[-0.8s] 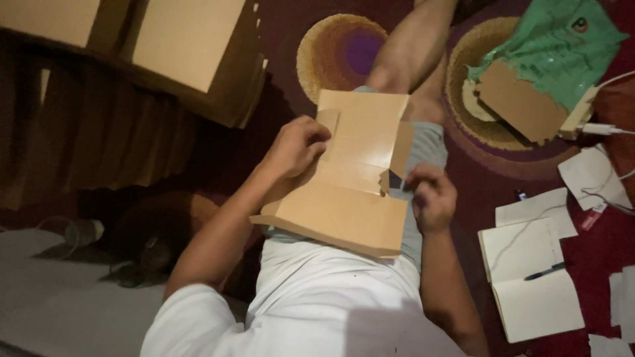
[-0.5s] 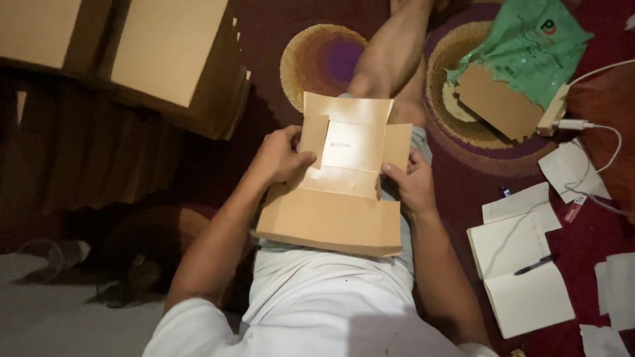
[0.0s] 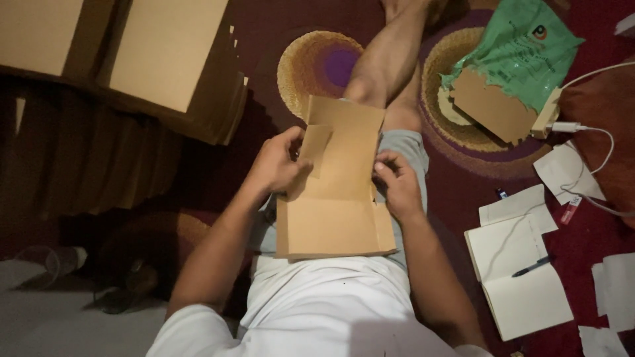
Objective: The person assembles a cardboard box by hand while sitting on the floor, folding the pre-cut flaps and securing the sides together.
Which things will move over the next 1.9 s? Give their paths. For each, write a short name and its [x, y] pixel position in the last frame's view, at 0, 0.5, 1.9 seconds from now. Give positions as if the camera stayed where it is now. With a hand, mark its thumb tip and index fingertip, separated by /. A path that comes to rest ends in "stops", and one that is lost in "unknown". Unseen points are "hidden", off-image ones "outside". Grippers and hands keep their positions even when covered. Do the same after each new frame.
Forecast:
left hand: [311, 164]/[311, 145] [332, 149]/[316, 154] [307, 105]/[298, 117]
right hand: [376, 166]/[376, 160] [382, 171]/[389, 148] [389, 170]/[436, 132]

